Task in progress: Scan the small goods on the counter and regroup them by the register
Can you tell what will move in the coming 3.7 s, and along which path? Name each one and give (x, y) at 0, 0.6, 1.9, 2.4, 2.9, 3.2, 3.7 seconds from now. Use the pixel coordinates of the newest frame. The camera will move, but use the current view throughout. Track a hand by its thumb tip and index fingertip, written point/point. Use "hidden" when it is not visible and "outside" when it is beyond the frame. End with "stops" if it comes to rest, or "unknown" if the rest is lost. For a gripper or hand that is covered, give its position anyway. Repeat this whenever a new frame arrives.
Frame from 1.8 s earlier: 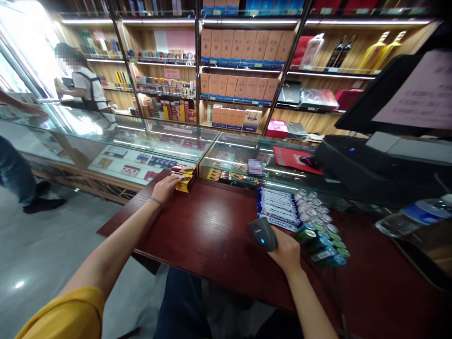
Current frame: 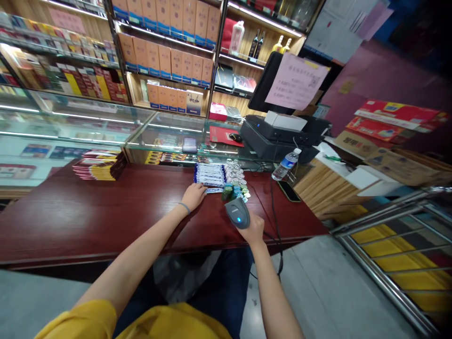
gray handheld barcode scanner: (238, 213) (218, 204) (200, 201) (203, 198) (203, 199) (202, 200) (210, 200)
blue and white stick packet: (213, 190) (189, 183) (168, 174) (118, 185) (106, 187) (104, 184) (96, 183)
left hand: (206, 193)/(209, 190) (183, 187)/(187, 187) (168, 182)/(168, 179) (103, 190)/(110, 186) (89, 191)/(100, 187) (88, 191)/(100, 183) (106, 190)/(114, 181)
right hand: (238, 218)/(241, 208) (218, 208)/(222, 200) (204, 204)/(205, 194) (204, 201)/(206, 191) (203, 201)/(206, 192) (204, 202)/(206, 192) (210, 203)/(212, 194)

